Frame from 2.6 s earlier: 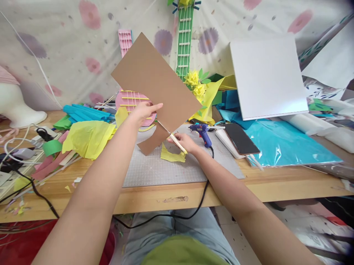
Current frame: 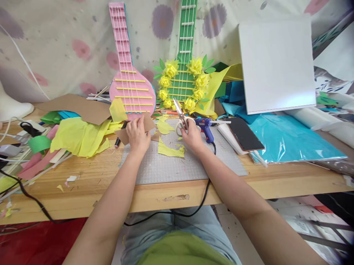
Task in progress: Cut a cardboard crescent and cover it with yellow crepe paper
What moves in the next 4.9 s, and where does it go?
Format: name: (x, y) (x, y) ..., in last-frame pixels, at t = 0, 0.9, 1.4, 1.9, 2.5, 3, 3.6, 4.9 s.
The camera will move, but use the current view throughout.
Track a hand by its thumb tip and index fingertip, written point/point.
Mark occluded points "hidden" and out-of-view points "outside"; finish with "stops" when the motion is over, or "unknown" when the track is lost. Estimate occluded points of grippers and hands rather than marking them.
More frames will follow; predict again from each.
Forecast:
small brown cardboard piece: (134, 129) (169, 119) (160, 127) (145, 127) (146, 128) (145, 129) (144, 130) (148, 130)
white-handled scissors: (181, 118) (189, 122) (183, 125) (171, 134) (172, 136) (171, 135) (172, 136) (176, 135)
small yellow crepe paper scrap: (170, 150) (170, 142) (129, 144) stops
left hand: (149, 132)/(145, 116) (163, 143)/(165, 144) (153, 130)/(145, 123) (151, 127)/(150, 124) (155, 127)/(154, 125) (155, 127)/(153, 124) (154, 128)/(152, 124) (159, 130)/(158, 126)
right hand: (182, 129)/(183, 124) (181, 126)/(186, 123) (173, 131)/(178, 128) (165, 139)/(169, 138) (166, 136)/(169, 143) (164, 137)/(170, 142) (164, 139)/(171, 143) (171, 137)/(175, 140)

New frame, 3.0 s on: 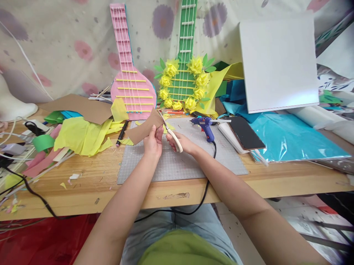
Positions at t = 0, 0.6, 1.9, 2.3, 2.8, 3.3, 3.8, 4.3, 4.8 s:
white-handled scissors: (171, 134) (172, 135) (176, 133) (178, 133) (178, 133) (179, 134) stops
left hand: (155, 126)/(154, 123) (155, 127)/(153, 123) (160, 129)/(158, 125) (159, 129)/(158, 125) (158, 130)/(158, 126) (157, 130)/(158, 127) (158, 131)/(158, 127) (161, 132)/(161, 130) (160, 133)/(160, 130)
right hand: (164, 136)/(171, 141) (165, 138)/(172, 141) (171, 135)/(176, 139) (171, 135)/(176, 139) (173, 136)/(177, 141) (173, 136)/(179, 141) (175, 137)/(181, 141) stops

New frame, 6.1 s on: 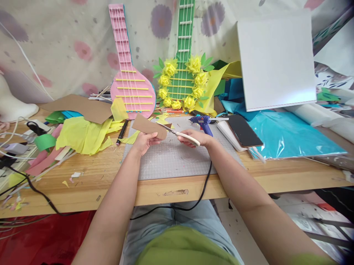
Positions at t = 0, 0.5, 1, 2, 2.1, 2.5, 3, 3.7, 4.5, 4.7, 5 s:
small brown cardboard piece: (149, 127) (149, 127) (156, 126) (159, 129) (159, 129) (159, 129) (158, 130) (160, 130) (164, 133) stops
left hand: (158, 134)/(159, 132) (156, 133)/(157, 132) (160, 128)/(158, 130) (164, 133)/(162, 132) (164, 133)/(161, 132) (162, 132)/(161, 132) (162, 133)/(161, 133) (162, 134)/(161, 133) (168, 137)/(167, 136) stops

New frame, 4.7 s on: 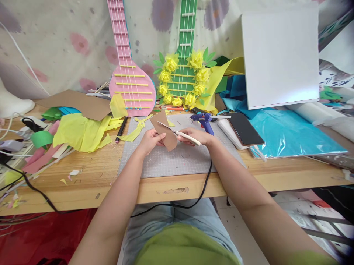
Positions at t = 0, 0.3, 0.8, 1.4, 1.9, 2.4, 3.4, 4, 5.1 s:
small brown cardboard piece: (164, 130) (164, 131) (165, 131) (165, 130) (162, 129) (161, 125) (147, 123) (150, 123) (152, 124)
left hand: (168, 134)/(167, 133) (169, 134)/(167, 134) (168, 135)/(167, 133) (166, 133)/(165, 132) (162, 129)/(160, 131) (164, 134)/(163, 127) (153, 123)/(153, 120) (157, 127)/(157, 124) (159, 127)/(159, 123)
right hand: (176, 140)/(183, 141) (175, 140)/(184, 140) (176, 140)/(185, 140) (182, 135)/(183, 143) (182, 132)/(180, 143) (184, 132)/(182, 141) (173, 139)/(179, 142) (176, 139)/(181, 144) (176, 138)/(180, 145)

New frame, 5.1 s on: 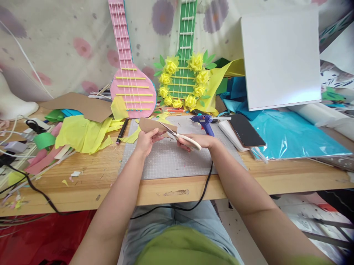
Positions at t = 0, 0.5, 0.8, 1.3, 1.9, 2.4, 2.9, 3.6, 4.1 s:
small brown cardboard piece: (152, 125) (152, 125) (152, 125) (152, 125) (154, 126) (158, 132) (164, 137) stops
white-handled scissors: (181, 137) (181, 136) (180, 135) (178, 135) (178, 135) (183, 133) (178, 136) (178, 136) (181, 127)
brown cardboard offcut: hidden hidden hidden hidden (172, 130) (164, 141) stops
left hand: (159, 129)/(160, 124) (159, 129)/(159, 126) (158, 128)/(159, 125) (152, 125)/(155, 124) (157, 126)/(158, 125) (161, 132)/(162, 132) (167, 137)/(168, 137) (167, 136)/(168, 136) (166, 138)/(166, 139)
right hand: (177, 139)/(180, 147) (176, 139)/(181, 144) (176, 139)/(181, 144) (174, 140)/(181, 142) (173, 140)/(181, 142) (180, 136)/(185, 141) (174, 140)/(179, 144) (174, 139)/(180, 142) (175, 132)/(180, 135)

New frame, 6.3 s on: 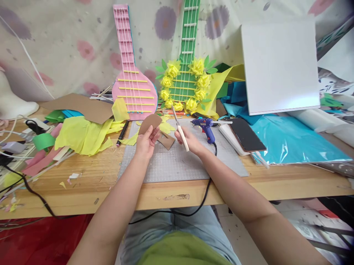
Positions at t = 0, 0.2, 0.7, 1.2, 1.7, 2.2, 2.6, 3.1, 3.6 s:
small brown cardboard piece: (150, 124) (152, 124) (154, 125) (155, 126) (155, 125) (154, 126) (154, 126) (154, 127) (158, 128)
left hand: (153, 126)/(153, 126) (155, 126)/(154, 126) (160, 127)/(158, 126) (161, 127)/(159, 126) (161, 127)/(159, 127) (161, 128)/(159, 127) (160, 128)/(159, 127) (160, 128)/(159, 126) (164, 130)/(163, 128)

